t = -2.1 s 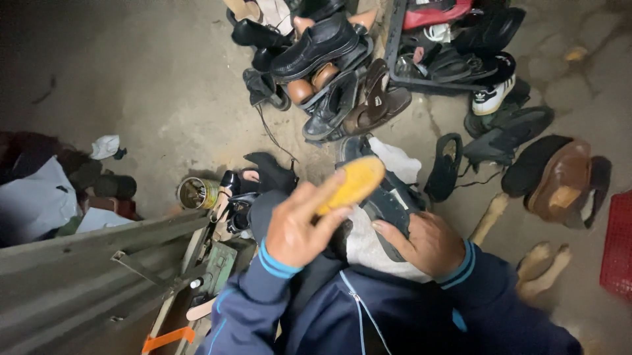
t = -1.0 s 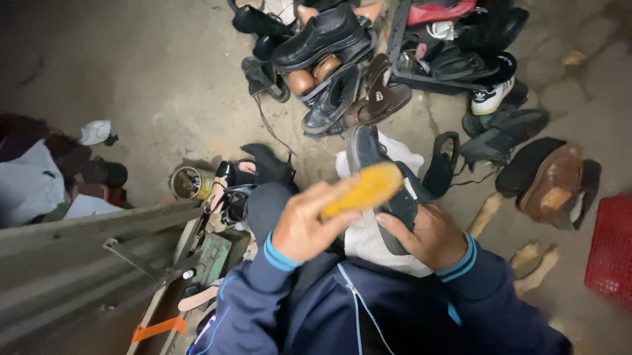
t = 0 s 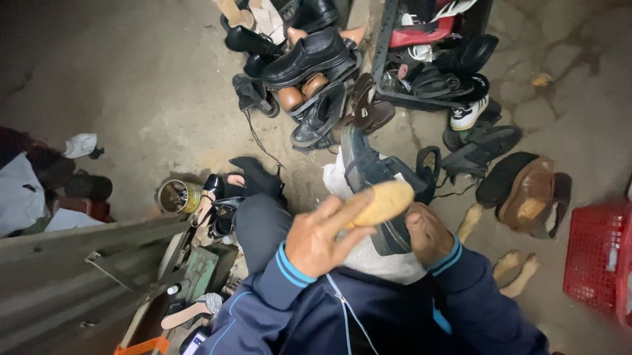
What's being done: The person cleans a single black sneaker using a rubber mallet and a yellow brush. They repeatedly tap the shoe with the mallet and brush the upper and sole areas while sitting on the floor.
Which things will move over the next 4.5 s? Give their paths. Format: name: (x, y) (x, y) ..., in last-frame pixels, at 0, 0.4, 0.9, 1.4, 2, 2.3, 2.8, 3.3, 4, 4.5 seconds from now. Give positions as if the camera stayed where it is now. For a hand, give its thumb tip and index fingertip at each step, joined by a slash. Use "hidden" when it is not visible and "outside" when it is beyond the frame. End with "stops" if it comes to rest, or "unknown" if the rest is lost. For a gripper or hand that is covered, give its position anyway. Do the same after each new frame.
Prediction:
yellow shoe brush: (377, 205) (383, 237) (371, 223) (361, 194) (361, 229) (364, 211) (379, 230) (352, 171) (355, 196) (351, 198)
black sneaker with gold logo: (383, 183) (399, 186) (402, 187) (404, 177) (418, 169) (403, 168) (398, 159) (384, 186) (409, 156) (412, 161)
left hand: (367, 226)/(364, 195) (372, 250)/(373, 223) (363, 242)/(362, 213) (360, 218)/(353, 188) (360, 247)/(357, 215) (363, 233)/(357, 201) (372, 248)/(371, 216) (355, 201)/(348, 170) (362, 218)/(351, 188) (357, 217)/(345, 186)
right hand: (411, 210)/(374, 206) (434, 211)/(418, 220) (415, 199)/(418, 188) (424, 205)/(414, 179) (434, 170)/(398, 168) (407, 190)/(399, 180) (429, 192)/(394, 185) (423, 192)/(392, 218) (393, 214)/(390, 194) (380, 212)/(387, 188)

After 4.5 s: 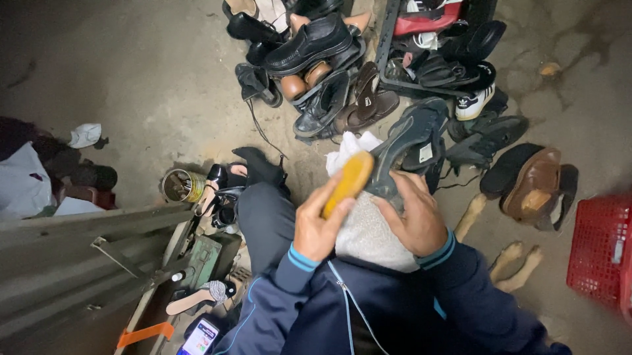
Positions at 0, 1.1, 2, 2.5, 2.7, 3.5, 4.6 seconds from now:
yellow shoe brush: (349, 184) (350, 178) (339, 182) (358, 190) (350, 174) (348, 190) (338, 164)
black sneaker with gold logo: (411, 148) (409, 143) (405, 149) (407, 143) (401, 140) (397, 192) (386, 192)
right hand: (378, 199)/(385, 175) (373, 191)/(384, 171) (375, 205)/(390, 185) (378, 205)/(386, 189) (372, 206)/(381, 191) (378, 205)/(392, 188) (393, 140)/(361, 158)

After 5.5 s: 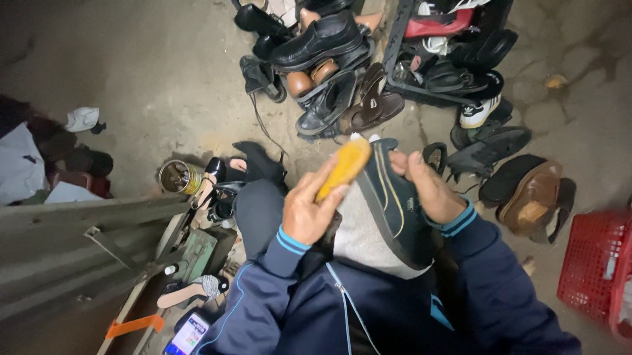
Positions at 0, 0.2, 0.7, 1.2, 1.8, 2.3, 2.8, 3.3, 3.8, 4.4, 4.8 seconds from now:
yellow shoe brush: (343, 169) (388, 216) (361, 190) (370, 197) (365, 195) (365, 194) (358, 172) (363, 172) (364, 195) (357, 198) (376, 224)
black sneaker with gold logo: (396, 202) (397, 199) (393, 204) (394, 208) (399, 208) (401, 205) (400, 204) (394, 194) (393, 184) (391, 193) (395, 193)
left hand: (348, 197)/(342, 168) (381, 240)/(382, 210) (360, 217)/(356, 185) (368, 230)/(370, 200) (366, 228)/(365, 199) (363, 213)/(354, 181) (359, 190)/(347, 157) (367, 196)/(357, 163) (361, 215)/(358, 185) (356, 220)/(350, 190) (370, 245)/(372, 216)
right hand: (409, 155)/(372, 155) (416, 149)/(366, 151) (420, 156)/(384, 152) (438, 178)/(403, 179) (431, 169)/(390, 166) (403, 189)/(397, 168) (384, 194)/(389, 168) (402, 166)/(399, 152) (400, 162)/(399, 144) (396, 180)/(399, 162) (393, 176)/(397, 167)

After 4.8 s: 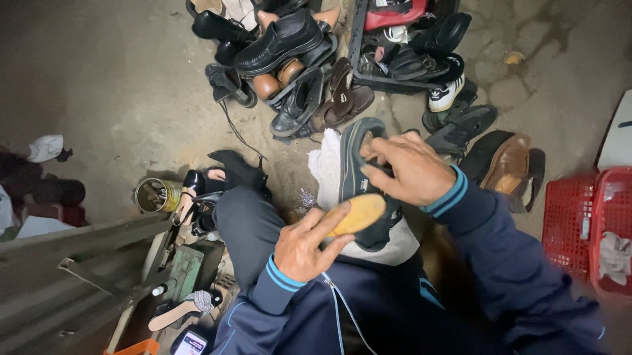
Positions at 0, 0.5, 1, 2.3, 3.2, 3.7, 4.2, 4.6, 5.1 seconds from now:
yellow shoe brush: (354, 216) (326, 165) (357, 198) (333, 206) (326, 185) (317, 180) (323, 169) (316, 171) (295, 155)
black sneaker with gold logo: (369, 183) (387, 158) (380, 183) (406, 207) (402, 176) (389, 181) (388, 180) (388, 181) (367, 182)
left hand: (350, 238)/(348, 209) (334, 192)/(319, 162) (352, 218)/(341, 189) (343, 224)/(328, 198) (332, 200)/(317, 171) (324, 197)/(308, 172) (341, 192)/(311, 159) (334, 190)/(304, 162) (316, 171)/(283, 145)
right hand: (364, 167)/(368, 158) (399, 139)/(410, 156) (406, 172)/(385, 189) (391, 218)/(393, 218) (420, 171)/(420, 188) (415, 172)/(407, 180) (386, 218)/(398, 183) (399, 210)/(393, 176) (369, 191)/(366, 172)

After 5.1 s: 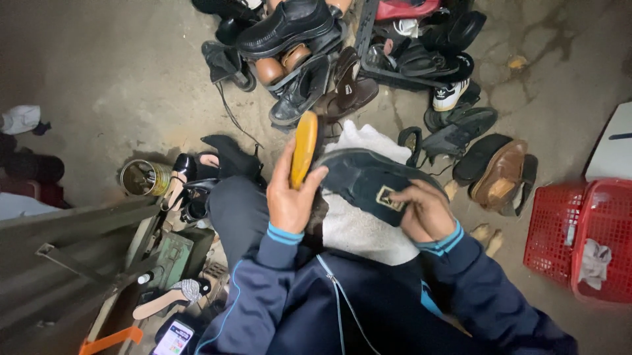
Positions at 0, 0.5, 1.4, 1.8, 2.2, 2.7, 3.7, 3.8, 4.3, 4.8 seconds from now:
yellow shoe brush: (304, 149) (326, 164) (327, 168) (320, 153) (319, 160) (368, 190) (365, 172) (366, 170) (381, 183) (313, 158)
black sneaker with gold logo: (378, 183) (380, 173) (386, 176) (380, 175) (380, 177) (384, 165) stops
left hand: (325, 168)/(292, 138) (326, 188)/(318, 163) (328, 193)/(320, 166) (318, 175)/(307, 151) (323, 177)/(312, 155) (363, 204)/(354, 178) (358, 193)/(352, 166) (358, 187)/(350, 162) (365, 197)/(362, 172) (317, 176)/(304, 152)
right hand: (380, 193)/(377, 172) (375, 179)/(358, 155) (393, 192)/(380, 171) (373, 189)/(368, 171) (381, 179)/(369, 167) (440, 140)/(387, 129) (427, 142)/(376, 135) (430, 145)/(375, 137) (435, 148)/(392, 154) (433, 145)/(389, 130)

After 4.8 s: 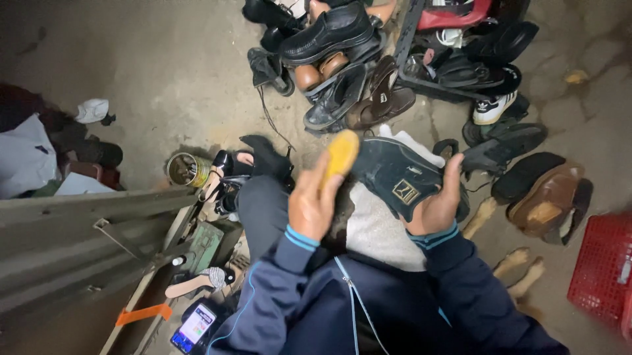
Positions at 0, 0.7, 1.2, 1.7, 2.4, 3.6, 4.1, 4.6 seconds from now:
yellow shoe brush: (339, 162) (363, 187) (343, 184) (351, 184) (397, 203) (367, 169) (365, 157) (392, 178)
black sneaker with gold logo: (405, 177) (402, 175) (400, 179) (401, 175) (402, 171) (413, 186) (419, 191) (430, 185)
left hand: (342, 180)/(331, 156) (365, 211)/(360, 185) (347, 203)/(341, 176) (345, 200)/(338, 172) (389, 216)/(385, 189) (367, 189)/(360, 162) (369, 182)/(362, 154) (388, 196)/(382, 165)
right hand: (460, 157)/(414, 139) (458, 148)/(397, 132) (450, 150)/(392, 138) (453, 151)/(398, 135) (463, 148)/(406, 138) (395, 214)/(404, 197) (411, 207)/(416, 193) (430, 180)/(421, 188)

